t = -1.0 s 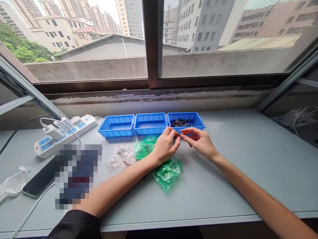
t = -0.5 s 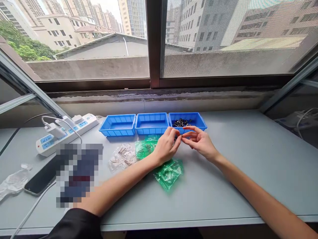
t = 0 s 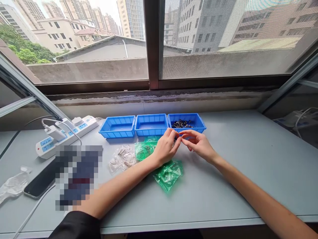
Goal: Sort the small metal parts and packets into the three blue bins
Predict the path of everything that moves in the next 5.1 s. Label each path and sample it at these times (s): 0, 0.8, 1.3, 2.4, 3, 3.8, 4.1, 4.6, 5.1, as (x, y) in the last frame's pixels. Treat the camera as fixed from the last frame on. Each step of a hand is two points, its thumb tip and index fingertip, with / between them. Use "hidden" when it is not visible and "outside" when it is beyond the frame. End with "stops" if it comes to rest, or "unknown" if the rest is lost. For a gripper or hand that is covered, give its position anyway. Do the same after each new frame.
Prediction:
small black metal part: (180, 137) (187, 129) (182, 134) (176, 145) (179, 146) (179, 147) (177, 147) (182, 145) (181, 142)
left hand: (181, 137)/(179, 140) (175, 127)/(176, 147) unknown
right hand: (180, 140)/(178, 135) (185, 131)/(185, 131) (182, 135)/(179, 133) (179, 148)/(175, 146) (178, 148)/(178, 149) (178, 149)/(178, 149) (178, 149)/(178, 150) (181, 144)/(182, 147) (181, 141)/(179, 143)

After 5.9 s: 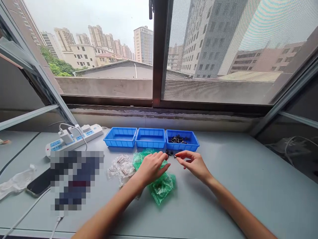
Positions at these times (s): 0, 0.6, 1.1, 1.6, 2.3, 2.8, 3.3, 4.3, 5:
small black metal part: (175, 157) (173, 163) (171, 168) (172, 166) (185, 148) (186, 147) hidden hidden hidden
small black metal part: hidden hidden hidden hidden (168, 155) (168, 155) (168, 155) (168, 158) (174, 163)
left hand: (168, 164)/(166, 162) (170, 163)/(170, 162) (171, 169)/(169, 167) (170, 172)/(166, 166) (159, 160)/(157, 159) (158, 160)/(157, 161) (159, 161)/(157, 162) (164, 168)/(163, 166) (162, 167)/(160, 168)
right hand: (175, 157)/(173, 157) (172, 164)/(171, 161) (171, 170)/(169, 164) (172, 166)/(169, 165) (184, 147)/(184, 149) (185, 146)/(184, 148) (180, 156)/(176, 149) (173, 166)/(164, 163) (176, 164)/(174, 166)

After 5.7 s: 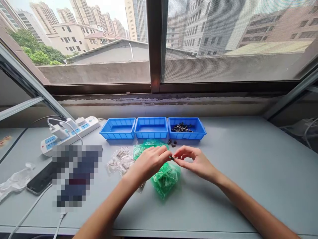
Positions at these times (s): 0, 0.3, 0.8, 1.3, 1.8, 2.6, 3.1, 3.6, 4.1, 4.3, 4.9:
small black metal part: (172, 158) (173, 158) (173, 159) (174, 158) (172, 156) (173, 159) (173, 159) (182, 146) hidden hidden hidden
small black metal part: (175, 142) (175, 142) (175, 142) (175, 142) (175, 142) (175, 142) (175, 142) (175, 142) (175, 142) (176, 144) (179, 149)
right hand: (174, 160)/(174, 160) (173, 162)/(176, 162) (173, 160)/(177, 162) (172, 160)/(179, 162) (171, 156)/(175, 156) (170, 161)/(173, 157) (172, 161)/(172, 161) (179, 147)/(181, 148) (188, 141)/(184, 130) (181, 150)/(173, 143) (181, 150)/(177, 151)

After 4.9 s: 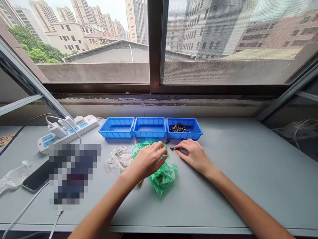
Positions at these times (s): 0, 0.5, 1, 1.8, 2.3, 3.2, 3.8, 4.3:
small black metal part: (172, 149) (169, 154) (170, 155) (169, 157) (178, 145) hidden hidden hidden
small black metal part: (176, 149) hidden hidden hidden (174, 151) (174, 152) (174, 154) (173, 160)
left hand: (165, 156)/(164, 156) (169, 156)/(164, 154) (167, 155)/(166, 155) (168, 156)/(166, 155) (168, 161)/(166, 157) (167, 160)/(164, 158) (169, 163)/(166, 161) (169, 159)/(170, 157)
right hand: (178, 150)/(174, 150) (171, 156)/(166, 152) (168, 159)/(164, 152) (167, 159)/(164, 152) (176, 143)/(176, 147) (176, 152)/(171, 151) (175, 156)/(171, 149) (171, 160)/(170, 152)

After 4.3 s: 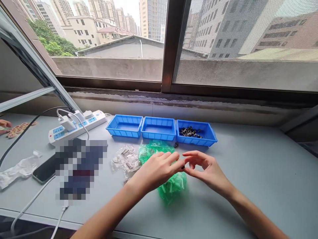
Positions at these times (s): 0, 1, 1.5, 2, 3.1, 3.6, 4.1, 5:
small black metal part: (183, 167) (181, 162) (183, 161) (186, 154) hidden hidden hidden hidden
small black metal part: (176, 145) (176, 145) (176, 145) (176, 145) (175, 146) (179, 146) (182, 148) (186, 153)
left hand: (179, 165)/(180, 164) (178, 163)/(178, 160) (182, 163)/(179, 159) (179, 161)/(175, 158) (176, 164)/(173, 162) stops
right hand: (181, 167)/(180, 157) (182, 162)/(180, 158) (182, 163)/(178, 159) (187, 154)/(183, 154) (179, 159)/(172, 148) (184, 154)/(177, 149) (185, 153)/(180, 152) (189, 153)/(185, 156)

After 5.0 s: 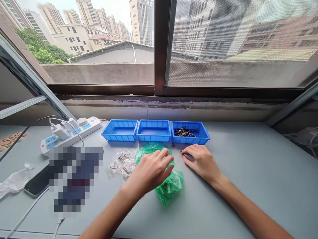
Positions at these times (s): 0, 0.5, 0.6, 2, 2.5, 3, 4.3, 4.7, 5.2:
small black metal part: (182, 153) (182, 154) (182, 154) (175, 163) (174, 167) (175, 164) (175, 162) stops
right hand: (185, 153)/(182, 156) (187, 154)/(182, 157) (187, 154)/(182, 157) (176, 166)/(174, 157) (175, 168)/(173, 163) (176, 166)/(175, 161) (176, 165)/(177, 163) (175, 167)/(176, 166) (177, 163)/(174, 163)

